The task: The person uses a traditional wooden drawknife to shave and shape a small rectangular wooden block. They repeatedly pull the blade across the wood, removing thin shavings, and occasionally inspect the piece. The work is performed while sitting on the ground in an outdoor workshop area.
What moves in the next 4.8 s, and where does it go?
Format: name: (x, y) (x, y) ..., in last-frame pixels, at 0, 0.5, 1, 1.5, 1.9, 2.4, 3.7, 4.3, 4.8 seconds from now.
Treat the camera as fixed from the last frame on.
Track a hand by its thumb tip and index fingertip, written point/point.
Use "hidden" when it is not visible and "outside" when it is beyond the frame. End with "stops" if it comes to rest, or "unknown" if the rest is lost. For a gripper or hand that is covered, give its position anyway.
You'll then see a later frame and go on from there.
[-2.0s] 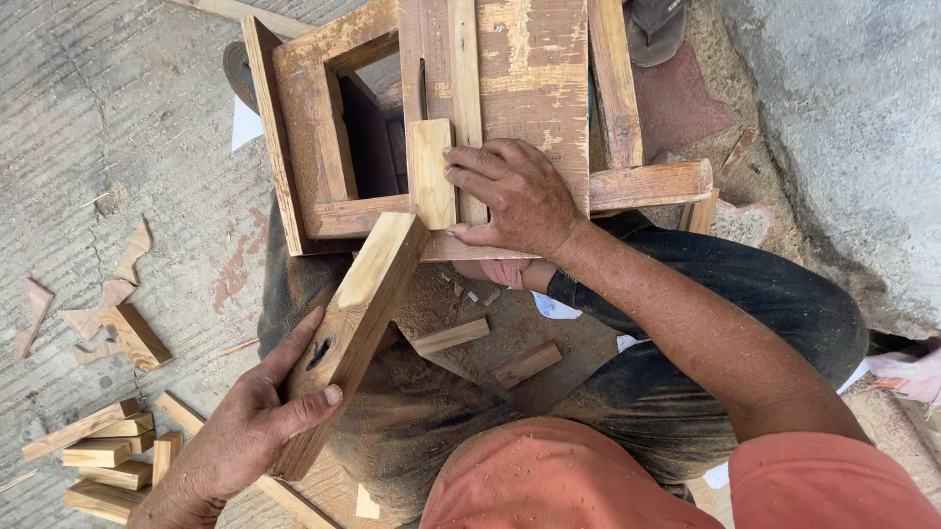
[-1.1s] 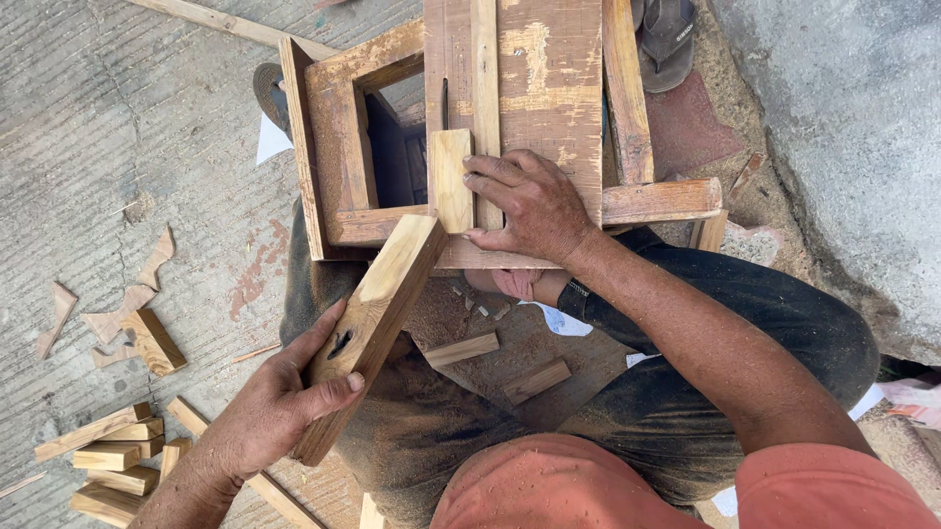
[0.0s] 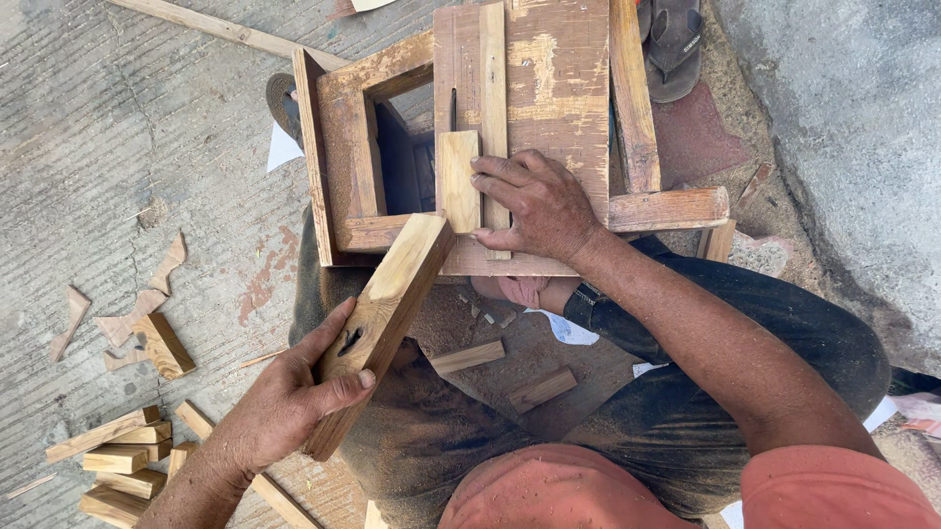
long wooden push stick with dark knot: (378, 332) (381, 327) (383, 324) (384, 319) (387, 314) (390, 308) (391, 302) (391, 297) (390, 291)
small pale rectangular wooden block: (460, 181) (462, 178) (463, 174) (462, 170) (462, 165) (463, 162) (462, 155) (462, 150) (461, 145)
left hand: (371, 373)/(343, 305) (380, 365)/(344, 302) (378, 368)/(347, 295) (384, 359)/(348, 292) (388, 354)/(351, 288) (391, 349)/(356, 281) (394, 346)/(356, 272) (400, 339)/(357, 269) (397, 333)/(355, 264)
right hand: (481, 237)/(481, 182) (483, 234)/(483, 178) (484, 231)/(486, 175) (482, 226)/(484, 170) (484, 222)/(484, 165) (486, 216)/(485, 162) (482, 210)/(484, 153) (481, 206)/(484, 150) (483, 201)/(487, 146)

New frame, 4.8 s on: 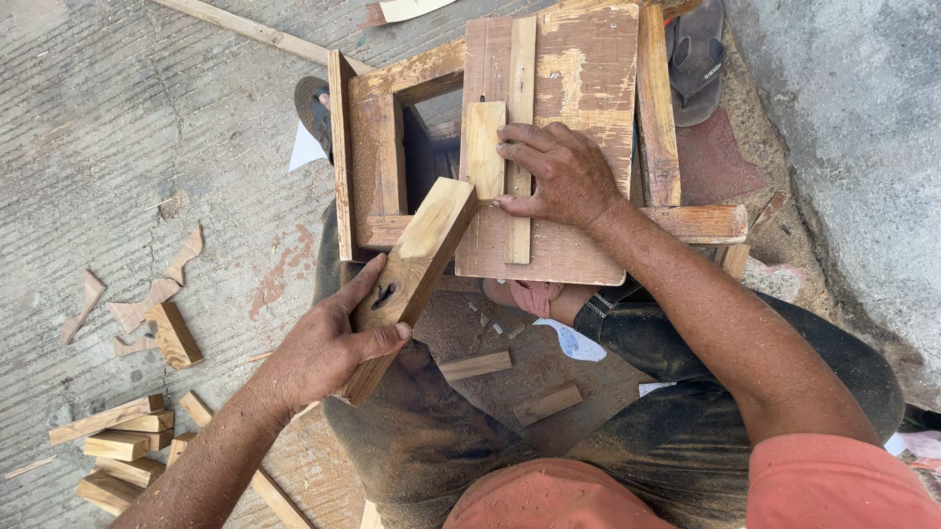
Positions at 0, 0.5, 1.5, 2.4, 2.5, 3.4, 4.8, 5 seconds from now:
long wooden push stick with dark knot: (407, 288) (408, 284) (412, 276) (413, 270) (413, 270) (413, 263) (415, 254) (414, 252)
small pale rectangular wooden block: (485, 150) (485, 147) (488, 141) (488, 136) (488, 136) (487, 129) (487, 122) (488, 121)
left hand: (412, 330)/(374, 260) (412, 328)/(376, 255) (414, 324)/(381, 247) (416, 316)/(380, 244) (417, 315)/(380, 243) (417, 308)/(380, 239) (418, 297)/(382, 228) (420, 295)/(382, 226)
right hand: (503, 206)/(510, 152) (503, 203)/(510, 149) (507, 197)/(512, 143) (506, 189)/(510, 137) (507, 190)/(511, 137) (504, 184)/(511, 129) (505, 174)/(512, 121) (507, 174)/(512, 121)

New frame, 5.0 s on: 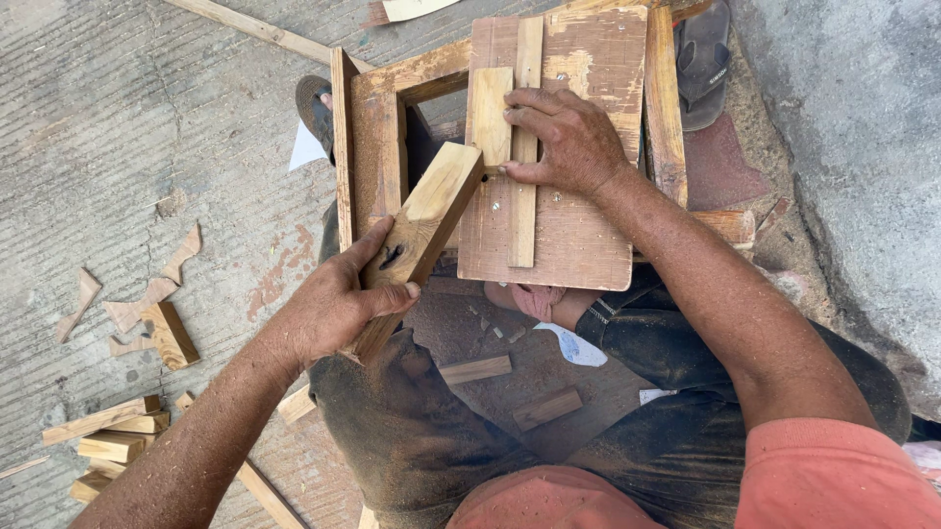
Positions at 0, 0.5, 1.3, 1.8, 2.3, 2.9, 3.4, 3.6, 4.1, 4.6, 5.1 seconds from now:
long wooden push stick with dark knot: (415, 250) (427, 233) (419, 214) (415, 163) (356, 213) (352, 288) (420, 222) (425, 211) (429, 196) (418, 257) (435, 381)
small pale rectangular wooden block: (493, 118) (502, 111) (494, 88) (495, 56) (495, 27) (508, 65) (484, 232) (482, 229) (491, 222) stops
left hand: (420, 294)/(382, 222) (437, 285)/(400, 212) (430, 253)/(388, 186) (435, 195)/(393, 129) (366, 266)/(311, 204) (375, 346)/(347, 299) (472, 284)/(429, 239) (478, 274)/(426, 232) (476, 266)/(436, 222) (448, 332)/(394, 278) (443, 442)/(400, 374)
right hand: (511, 172)/(517, 117) (518, 164)/(520, 114) (512, 142)/(520, 87) (510, 110)/(515, 54) (494, 28)/outside (532, 91)/(527, 26) (507, 290)/(499, 268) (501, 292)/(496, 269) (504, 284)/(498, 256) (509, 271)/(504, 243) (508, 274)/(499, 247)

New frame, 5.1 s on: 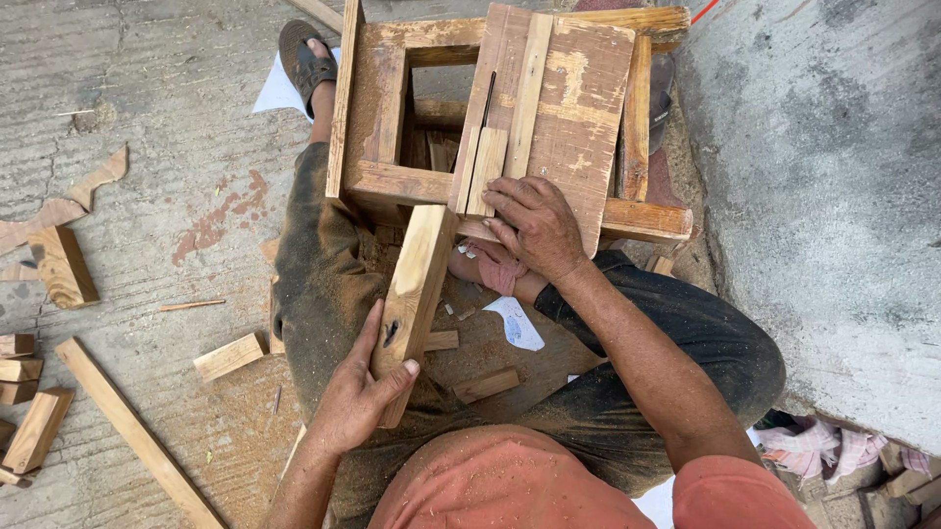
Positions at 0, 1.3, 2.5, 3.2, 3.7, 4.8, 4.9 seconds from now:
long wooden push stick with dark knot: (412, 312) (416, 300) (407, 277) (409, 266) (408, 255) (390, 236) (391, 234)
small pale rectangular wooden block: (482, 170) (484, 162) (485, 147) (487, 135) (490, 127) (467, 122) (465, 119)
left hand: (416, 363)/(373, 305) (423, 349)/(381, 291) (403, 320)/(367, 260) (405, 306)/(368, 250) (409, 292)/(371, 238) (391, 280)/(350, 225) (392, 278)/(353, 223)
right hand: (489, 226)/(488, 197) (490, 218)/(489, 190) (490, 204)/(490, 178) (494, 192)/(497, 168) (494, 182)/(498, 160) (465, 173)/(478, 154) (465, 172)/(479, 154)

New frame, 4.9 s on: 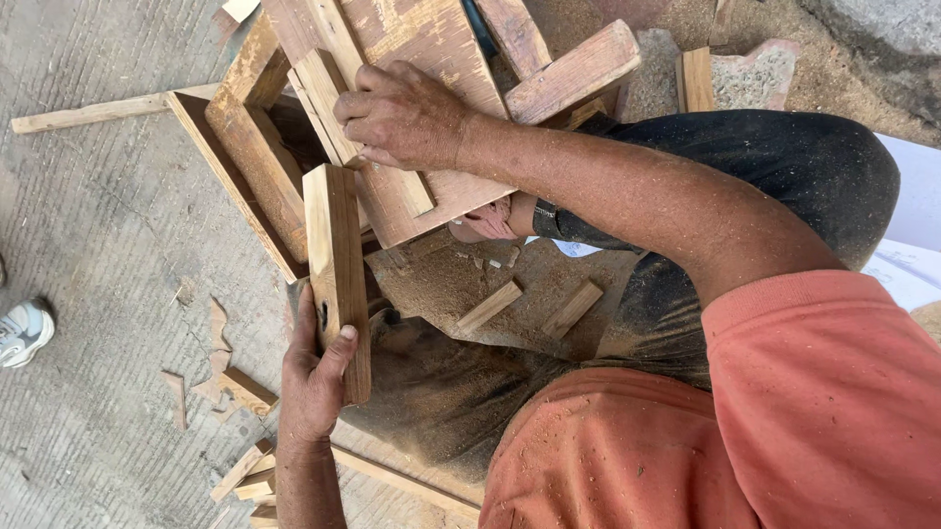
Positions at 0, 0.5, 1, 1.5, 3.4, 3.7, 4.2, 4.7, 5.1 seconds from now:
long wooden push stick with dark knot: (337, 281) (332, 272) (323, 258) (308, 255) (357, 439) (384, 447) (395, 456) stops
small pale rectangular wooden block: (326, 107) (324, 95) (318, 83) (318, 75) hidden outside outside outside hidden
small golden-brown wooden block: hidden hidden hidden hidden (352, 357) (352, 357) (351, 350) (305, 426) (341, 265)
left hand: (354, 327)/(308, 290) (349, 316)/(300, 282) (337, 301)/(292, 267) (327, 308)/(275, 275) (388, 461)/(354, 472) (404, 456)/(365, 465) (381, 368)/(353, 361) (330, 465)/(340, 416) (398, 308)/(332, 286)
right hand: (370, 155)/(365, 130) (365, 147)/(357, 123) (358, 131)/(351, 107) (351, 120)/(342, 95) (408, 267)/(383, 267) (547, 323)/(536, 315) (553, 318)/(543, 305) (498, 359)/(481, 349) (461, 228)/(448, 200)

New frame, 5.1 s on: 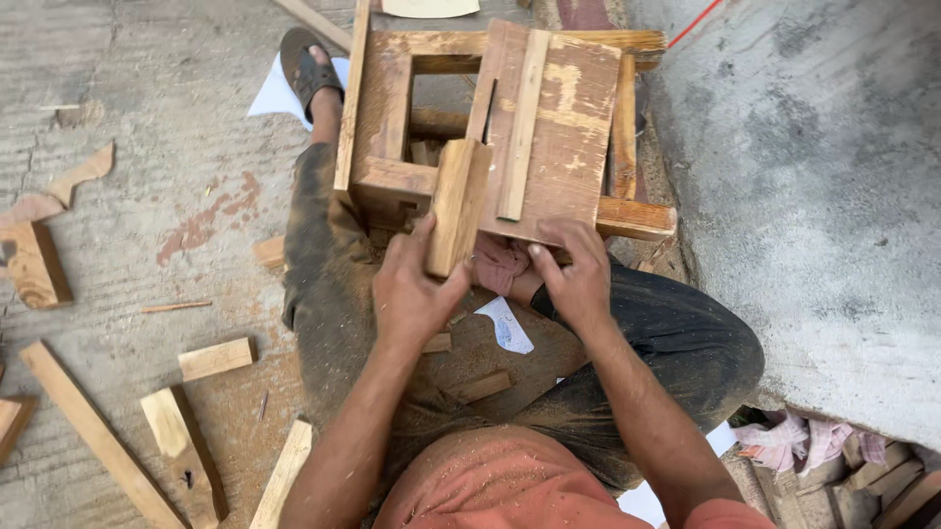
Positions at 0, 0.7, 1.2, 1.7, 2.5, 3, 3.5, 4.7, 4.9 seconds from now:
long wooden push stick with dark knot: (184, 456) (184, 456) (183, 432) (170, 445) (377, 332) (372, 334) (366, 332) (361, 323) (346, 320)
small golden-brown wooden block: (457, 207) (486, 189) (496, 174) (486, 185) (489, 184) (494, 182) (493, 179) (495, 170) (498, 169)
left hand: (460, 269)/(421, 217) (467, 249)/(468, 196) (218, 385)/(159, 388) (218, 445)/(186, 450) (399, 396)/(362, 340) (399, 394)/(363, 339) (398, 385)/(363, 327) (400, 372)/(366, 317) (394, 372)/(358, 317)
right hand: (534, 251)/(542, 227) (496, 257)/(495, 203) (512, 234)/(516, 196) (500, 245)/(504, 199) (494, 254)/(499, 200) (496, 253)/(501, 198) (496, 250)/(493, 193) (495, 243)/(494, 185) (491, 243)/(493, 184)

